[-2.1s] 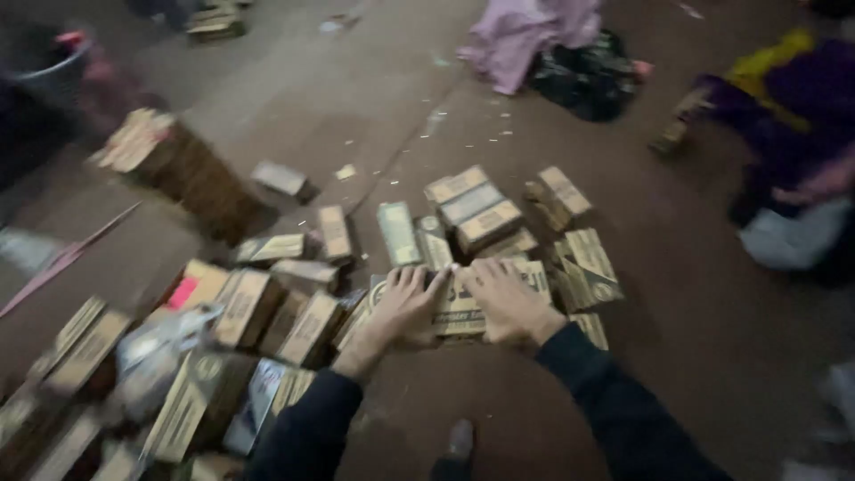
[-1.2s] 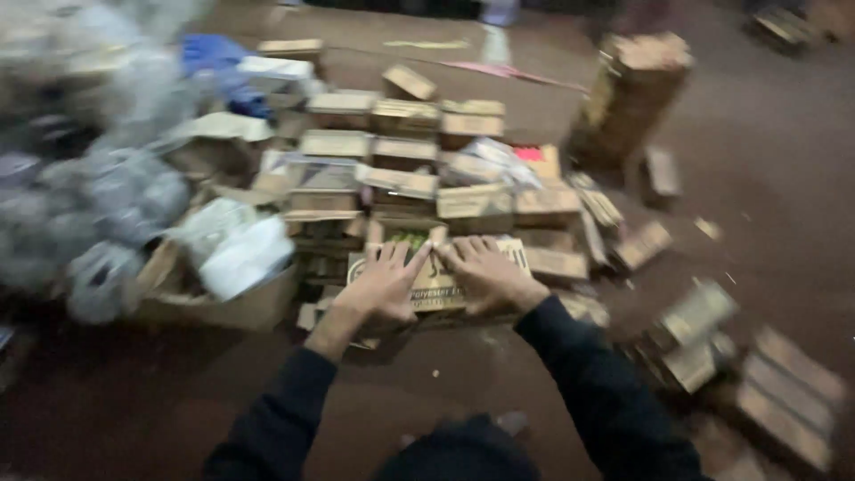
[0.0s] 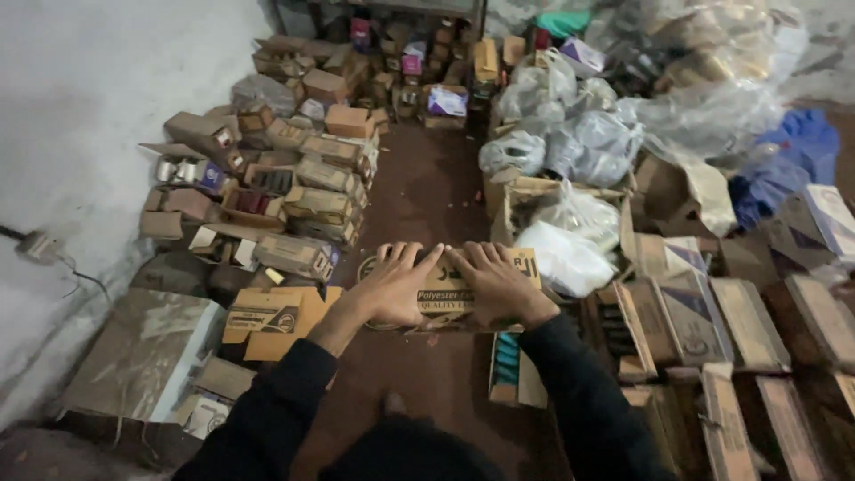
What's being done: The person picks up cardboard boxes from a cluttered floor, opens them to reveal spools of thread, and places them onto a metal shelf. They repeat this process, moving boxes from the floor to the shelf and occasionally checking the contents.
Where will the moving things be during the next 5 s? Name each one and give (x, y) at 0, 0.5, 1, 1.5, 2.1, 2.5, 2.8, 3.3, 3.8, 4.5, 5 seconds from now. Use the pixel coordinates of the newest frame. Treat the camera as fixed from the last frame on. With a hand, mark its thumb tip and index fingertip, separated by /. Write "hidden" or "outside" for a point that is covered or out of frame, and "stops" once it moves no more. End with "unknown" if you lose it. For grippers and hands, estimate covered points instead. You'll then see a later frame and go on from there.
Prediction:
dark green and tan Al Bader thread boxes: (449, 286) (392, 208) (371, 139) (393, 62) (391, 19) outside outside outside outside outside outside
left hand: (434, 329)/(441, 247) (377, 237)/(378, 177) (360, 160)/(359, 110) (376, 76)/(381, 39) (375, 25)/(380, 2) outside outside outside outside outside outside
right hand: (464, 328)/(446, 249) (413, 237)/(387, 185) (389, 173)/(371, 123) (407, 88)/(386, 51) (404, 42)/(385, 13) outside outside outside outside outside outside

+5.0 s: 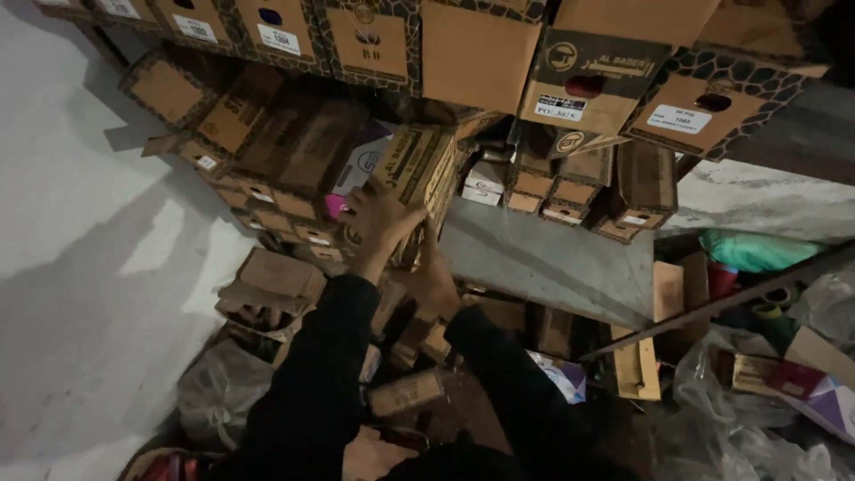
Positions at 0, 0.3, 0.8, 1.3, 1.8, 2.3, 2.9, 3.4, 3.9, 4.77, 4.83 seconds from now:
dark green and tan Al Bader thread boxes: (403, 190) (411, 176) (411, 168) (413, 162) (414, 163) (417, 164) (418, 162) (421, 162) (420, 160) (416, 159) (413, 158)
left hand: (433, 189)/(366, 177) (400, 204)/(391, 183) (358, 214)/(371, 187) (366, 201)/(375, 179) (370, 193)/(379, 168) (380, 219)/(369, 204) (380, 222)/(373, 217) (386, 222)/(378, 218) (381, 218)/(378, 217) (368, 210)/(366, 203) (367, 209)/(359, 194)
right hand: (383, 267)/(429, 208) (385, 254)/(425, 202) (391, 231)/(426, 199) (392, 226)/(423, 190) (403, 220)/(428, 195) (408, 223)/(428, 201) (416, 229)/(432, 214) (414, 226)/(426, 217) (419, 224)/(431, 213) (415, 229)/(431, 207) (409, 226)/(418, 207)

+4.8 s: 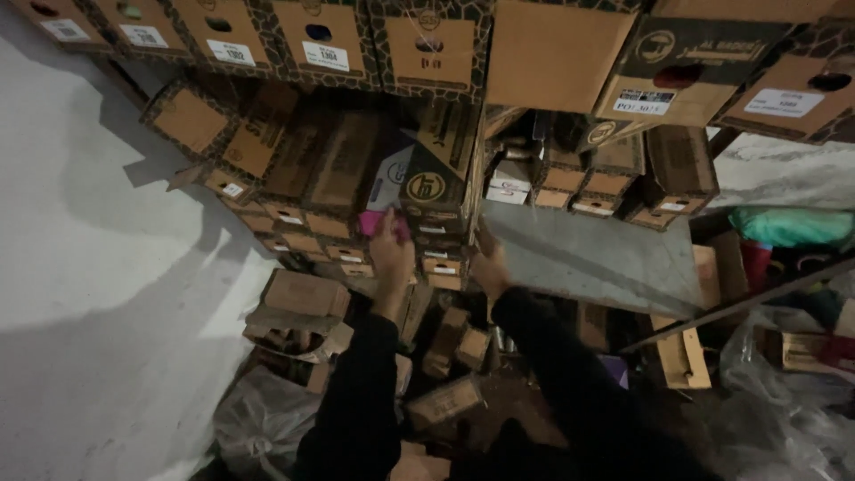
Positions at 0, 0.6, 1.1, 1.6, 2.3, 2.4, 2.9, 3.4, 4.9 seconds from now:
left hand: (404, 225)/(393, 209) (465, 218)/(421, 182) (467, 225)/(430, 186) (466, 225)/(428, 186) (434, 218)/(426, 187) (435, 220)/(428, 201) (463, 302)/(450, 270) (628, 434)/(608, 382) unknown
right hand: (460, 241)/(464, 219) (472, 236)/(477, 227) (503, 229)/(493, 237) (473, 207)/(464, 209) (450, 203)/(472, 180) (450, 221)/(473, 195) (511, 303)/(519, 265) (680, 438)/(700, 394) unknown

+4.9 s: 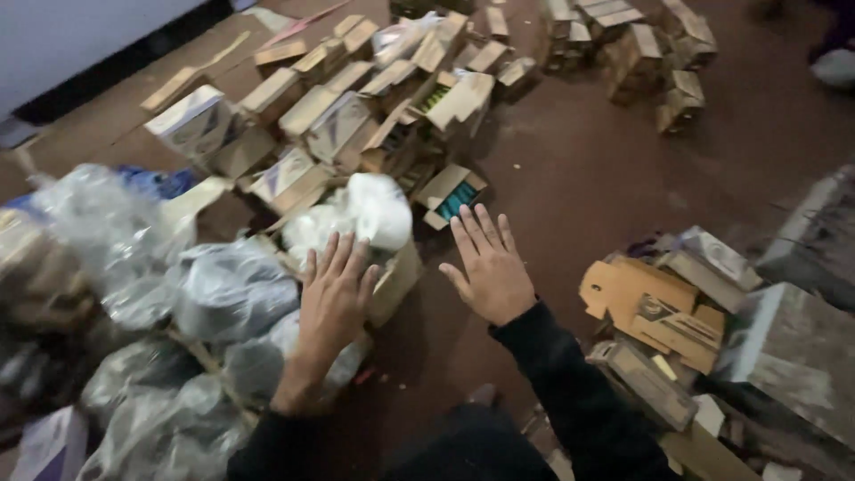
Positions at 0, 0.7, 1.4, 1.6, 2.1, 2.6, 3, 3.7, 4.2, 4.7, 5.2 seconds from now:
left hand: (379, 276)/(367, 244) (543, 143)/(547, 123) (626, 12)/(627, 0) outside outside outside outside (661, 7)/outside (632, 55)/(631, 46) (631, 63)/(632, 54) (642, 70)/(635, 55)
right hand: (439, 272)/(455, 225) (600, 156)/(625, 126) (662, 24)/(688, 6) outside outside outside outside (672, 4)/outside (639, 56)/(643, 47) (637, 60)/(644, 48) (637, 57)/(651, 48)

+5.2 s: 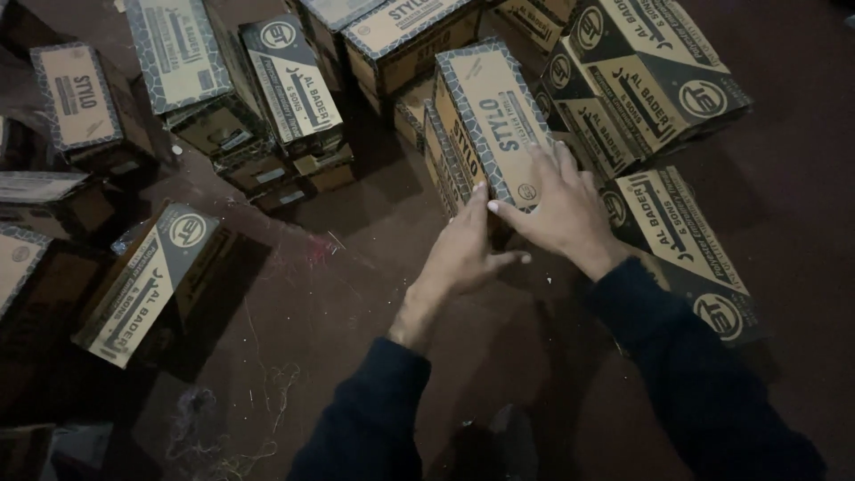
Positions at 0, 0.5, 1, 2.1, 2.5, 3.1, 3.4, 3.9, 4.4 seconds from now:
Stylo cardboard box of gold thread spools: (497, 131) (485, 152) (500, 164) (483, 187) (490, 184) (497, 190) (491, 190) (492, 195) (496, 187)
left hand: (526, 258)/(485, 182) (455, 243)/(445, 187) (462, 271)/(445, 179) (400, 151)/(373, 123) (377, 153)/(319, 118) (443, 192)/(396, 137) (397, 171)/(393, 129) (410, 169)/(389, 134) (414, 166)/(391, 133)
right hand: (493, 206)/(533, 147) (429, 238)/(461, 203) (481, 223)/(465, 197) (523, 190)/(521, 178) (529, 213)/(525, 213) (552, 198)/(562, 192) (606, 172)/(617, 144) (526, 208)/(512, 182) (410, 202)/(427, 186)

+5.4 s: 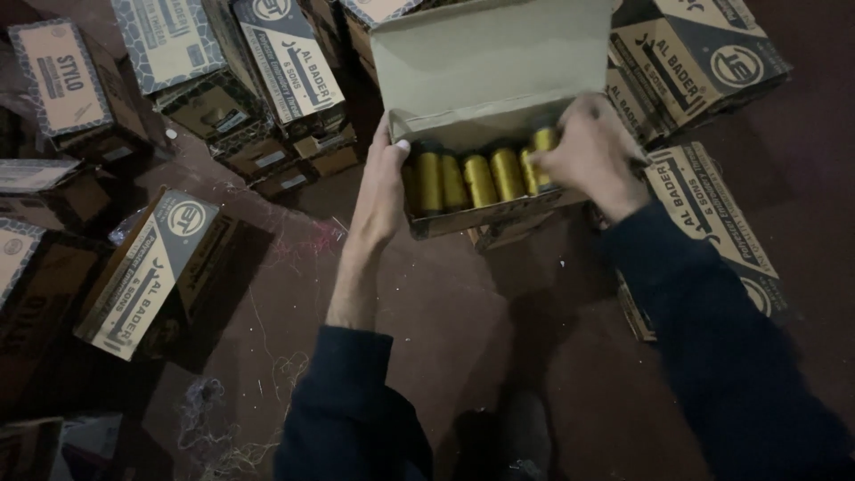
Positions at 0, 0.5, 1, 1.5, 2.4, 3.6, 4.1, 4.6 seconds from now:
Stylo cardboard box of gold thread spools: (508, 167) (514, 161) (517, 162) (519, 160) (530, 148) (518, 158) (511, 127) hidden
left hand: (404, 139)/(398, 98) (415, 137)/(404, 110) (445, 169)/(425, 121) (450, 147)/(386, 72) (491, 215)/(481, 174) (490, 213)/(505, 113) (442, 217)/(486, 76) unknown
right hand: (529, 159)/(571, 116) (461, 173)/(468, 149) (466, 182)/(460, 157) (551, 163)/(562, 161) (618, 166)/(616, 159) (530, 206)/(509, 107) (542, 198)/(497, 77) unknown

